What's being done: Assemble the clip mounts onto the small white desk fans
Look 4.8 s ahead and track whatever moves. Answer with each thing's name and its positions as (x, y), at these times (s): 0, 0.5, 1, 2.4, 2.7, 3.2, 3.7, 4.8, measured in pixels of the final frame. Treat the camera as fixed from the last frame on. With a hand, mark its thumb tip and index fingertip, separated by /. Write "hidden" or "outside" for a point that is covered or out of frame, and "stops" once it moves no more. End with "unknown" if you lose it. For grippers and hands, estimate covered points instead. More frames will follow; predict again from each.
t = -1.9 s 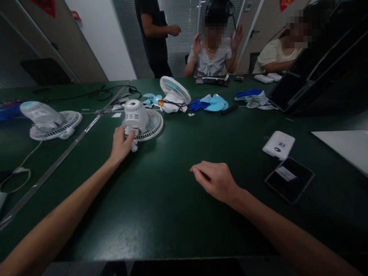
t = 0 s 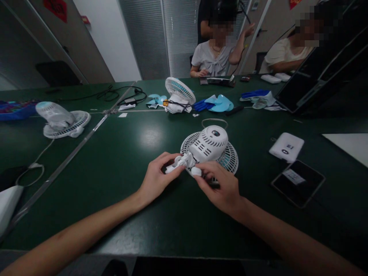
white plastic clip mount: (176, 164) (181, 164) (184, 169) (186, 171) stops
left hand: (183, 166)/(183, 158) (186, 167)/(186, 159) (189, 174)/(189, 164) (189, 176)/(190, 165) stops
right hand: (198, 177)/(196, 169) (199, 175)/(195, 167) (200, 172)/(196, 171) (204, 177)/(192, 172) (203, 174)/(195, 164) (204, 171)/(195, 160) (201, 177)/(193, 163) (208, 177)/(195, 169)

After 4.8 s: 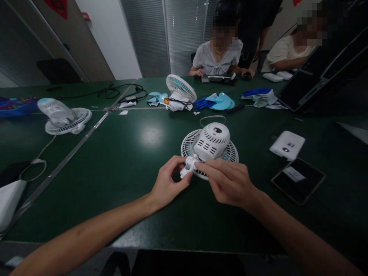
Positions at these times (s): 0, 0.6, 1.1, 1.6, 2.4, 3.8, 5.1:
small white desk fan: (210, 146) (211, 147) (211, 146) (210, 146) (182, 137) (107, 117) (213, 151)
white plastic clip mount: (187, 168) (187, 168) (186, 167) (186, 167) (154, 136) hidden (186, 161)
left hand: (191, 174)/(192, 162) (190, 174)/(191, 163) (190, 173)/(191, 162) (191, 174)/(192, 163) (158, 138)/(160, 131) (103, 129)/(98, 127) (190, 166)/(194, 160)
right hand: (209, 173)/(196, 165) (209, 172)/(193, 165) (206, 173)/(194, 164) (206, 173)/(195, 164) (202, 176)/(192, 166) (202, 176)/(191, 166) (193, 184)/(188, 177)

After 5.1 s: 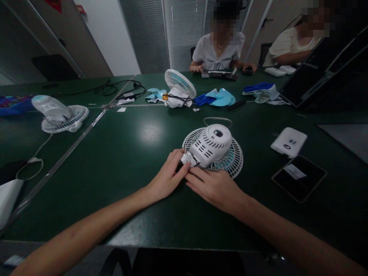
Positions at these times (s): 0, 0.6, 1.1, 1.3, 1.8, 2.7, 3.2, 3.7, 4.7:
white plastic clip mount: (185, 159) (172, 161) (174, 162) (176, 158) (182, 157) (181, 156) (183, 157) (185, 157) (185, 159)
white thumb screw: hidden hidden hidden (185, 177) (192, 166) hidden hidden (195, 168) (193, 159)
left hand: (189, 164)/(193, 158) (179, 168)/(177, 160) (180, 166)/(182, 158) (183, 163)/(182, 150) (184, 159)/(186, 155) (184, 158)/(185, 152) (185, 161)/(186, 153) (187, 162)/(187, 155) (188, 165)/(188, 156)
right hand: (192, 182)/(187, 175) (192, 182)/(183, 173) (192, 183)/(184, 176) (190, 182)/(183, 174) (201, 170)/(191, 163) (187, 183)/(174, 171) (192, 185)/(180, 178) (202, 174)/(192, 166) (202, 169)/(194, 161)

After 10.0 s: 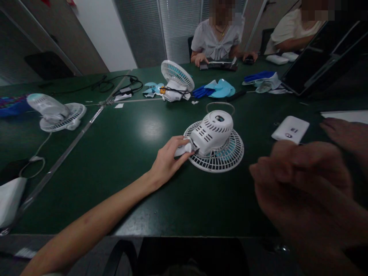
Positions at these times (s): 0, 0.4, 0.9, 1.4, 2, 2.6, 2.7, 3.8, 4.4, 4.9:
small white desk fan: (214, 140) (182, 124) (139, 111) (140, 110) (141, 112) (205, 134) (216, 139) (218, 136) stops
white plastic clip mount: (183, 150) (154, 127) (117, 122) (127, 123) (131, 127) (187, 152) (189, 152) (183, 157) (185, 144) (189, 148)
white thumb screw: hidden hidden hidden hidden (136, 156) hidden hidden (215, 152) (205, 150) (204, 151)
left hand: (190, 155)/(190, 144) (161, 129)/(157, 123) (123, 123)/(118, 116) (133, 126)/(129, 115) (135, 125)/(136, 129) (193, 149)/(192, 154) (191, 148)/(194, 153) (186, 150)/(187, 150) (185, 137)/(189, 139) (192, 152)/(194, 145)
right hand: (279, 136)/(266, 147) (214, 148)/(205, 145) (204, 160)/(193, 156) (206, 157)/(195, 156) (206, 156)/(195, 155) (191, 187)/(182, 181) (190, 186)/(183, 179) (214, 159)/(213, 151) (205, 158)/(203, 153) (208, 157)/(204, 155)

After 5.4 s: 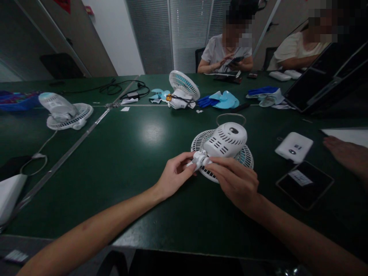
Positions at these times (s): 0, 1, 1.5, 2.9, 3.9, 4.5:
white plastic clip mount: (195, 160) (198, 165) stops
left hand: (197, 166)/(200, 156) (200, 173)/(203, 157) stops
right hand: (216, 169)/(206, 166) (214, 168)/(209, 161) (214, 169)/(209, 157) (220, 172)/(206, 161) (220, 169)/(208, 157) (218, 175)/(204, 165)

